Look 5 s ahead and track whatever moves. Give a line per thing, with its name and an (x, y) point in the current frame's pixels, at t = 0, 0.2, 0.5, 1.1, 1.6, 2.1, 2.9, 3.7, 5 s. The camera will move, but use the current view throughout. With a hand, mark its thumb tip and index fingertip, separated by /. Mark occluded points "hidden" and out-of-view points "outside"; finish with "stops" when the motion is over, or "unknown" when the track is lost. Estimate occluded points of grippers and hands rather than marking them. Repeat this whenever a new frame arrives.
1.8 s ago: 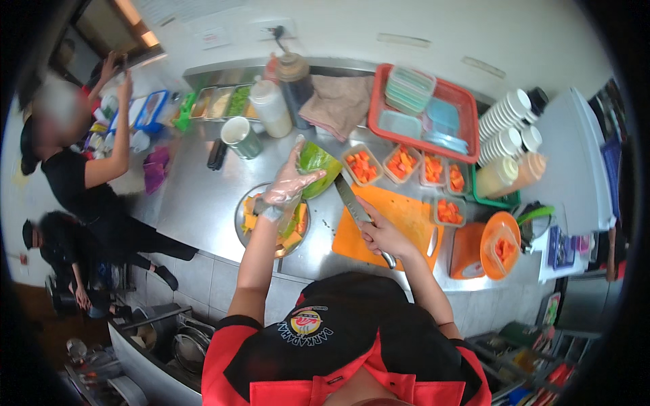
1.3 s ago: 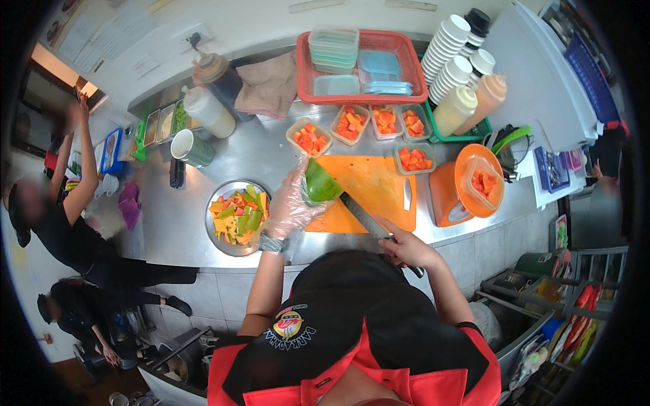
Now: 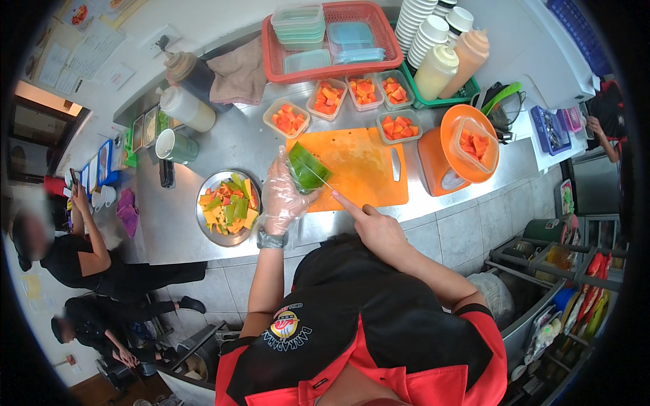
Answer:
kitchen knife with black handle: (333, 190) (335, 188) (335, 185) (332, 184) (325, 176) (328, 172) (340, 187) (334, 187) (332, 184)
large green papaya piece: (307, 170) (308, 168) (308, 169) (307, 168) (309, 168) (312, 168) (310, 169) (308, 172) (261, 157)
left hand: (319, 189)/(282, 148) (320, 189)/(283, 148) (321, 189)/(281, 149) (323, 190)/(283, 149) (322, 191)/(283, 149) (323, 191)/(290, 153) (325, 190)/(285, 152) (321, 191)/(284, 151) (278, 177)/(265, 136)
right hand: (361, 224)/(339, 193) (362, 223)/(341, 190) (363, 221)/(341, 188) (361, 216)/(336, 185) (355, 210)/(330, 178) (354, 206)/(333, 175) (354, 204)/(357, 199) (349, 202)/(349, 198) (346, 196)/(335, 165)

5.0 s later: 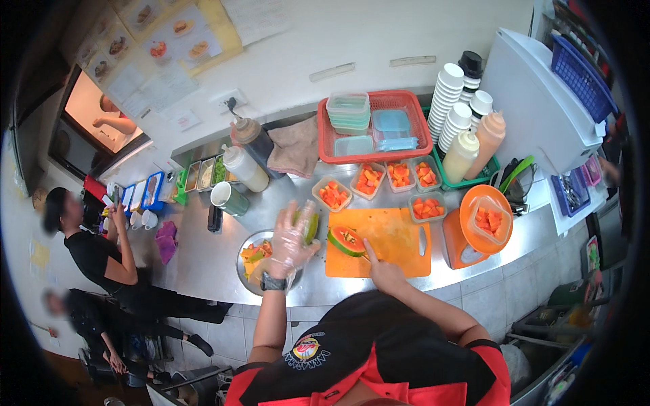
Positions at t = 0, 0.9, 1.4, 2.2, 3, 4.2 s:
kitchen knife with black handle: (364, 255) (391, 270) (389, 275) (396, 275) (386, 279) (410, 285)
round papaya slice: (346, 241) (353, 254) (351, 253) (367, 245) (368, 246) (364, 241)
left hand: (317, 243)/(311, 206) (353, 273)/(335, 239) (354, 273)/(332, 240) (368, 268)/(343, 240) (363, 271)/(342, 242) (375, 258)/(369, 235)
right hand: (375, 267)/(368, 238) (410, 290)/(404, 268) (409, 291)/(395, 274) (411, 298)/(405, 276) (396, 310)/(394, 284) (416, 287)/(406, 272)

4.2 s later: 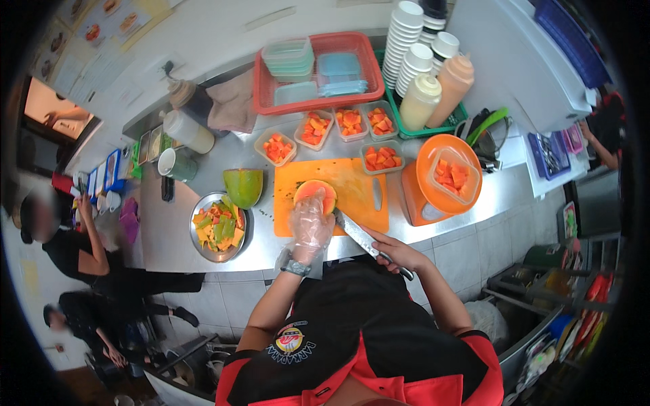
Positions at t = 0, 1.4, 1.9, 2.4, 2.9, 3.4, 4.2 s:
kitchen knife with black handle: (368, 244) (317, 240) (285, 220) (210, 242) (207, 244) (208, 241) (206, 238)
small papaya wedge: hidden (273, 223) (230, 224) (217, 226) stops
left hand: (329, 215)/(320, 190) (276, 228)/(269, 207) (231, 236)/(229, 213) (216, 246)/(214, 230) (213, 249)/(211, 231) (214, 243)/(211, 227) (213, 244)/(211, 232)
right hand: (374, 246)/(363, 229) (330, 246)/(318, 230) (298, 223)/(298, 229) (233, 247)/(214, 218) (227, 248)/(209, 216) (225, 247)/(213, 216) (224, 246)/(215, 221)

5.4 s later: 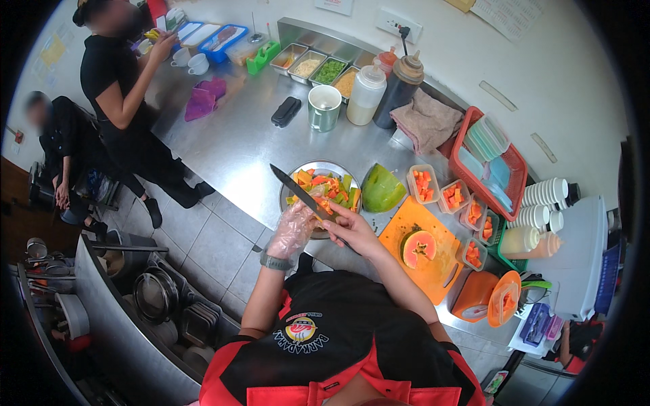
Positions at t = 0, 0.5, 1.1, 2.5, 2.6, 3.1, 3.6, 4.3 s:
kitchen knife with black handle: (311, 202) (314, 200) (309, 206) (302, 207) (297, 211) stops
small papaya wedge: (321, 207) (316, 210) (313, 203) (304, 200) (304, 202) (302, 209) (301, 212) (301, 219)
left hand: (308, 208)/(316, 197) (307, 208)/(312, 198) (300, 208)/(307, 195) (304, 202)/(311, 187) (312, 213)/(314, 192) (315, 224)/(311, 202) (309, 212)/(313, 194) (321, 227)/(319, 204)
right hand: (325, 223)/(325, 200) (326, 219)/(323, 202) (321, 223)/(321, 197) (317, 229)/(321, 196) (314, 233)/(318, 197) stops

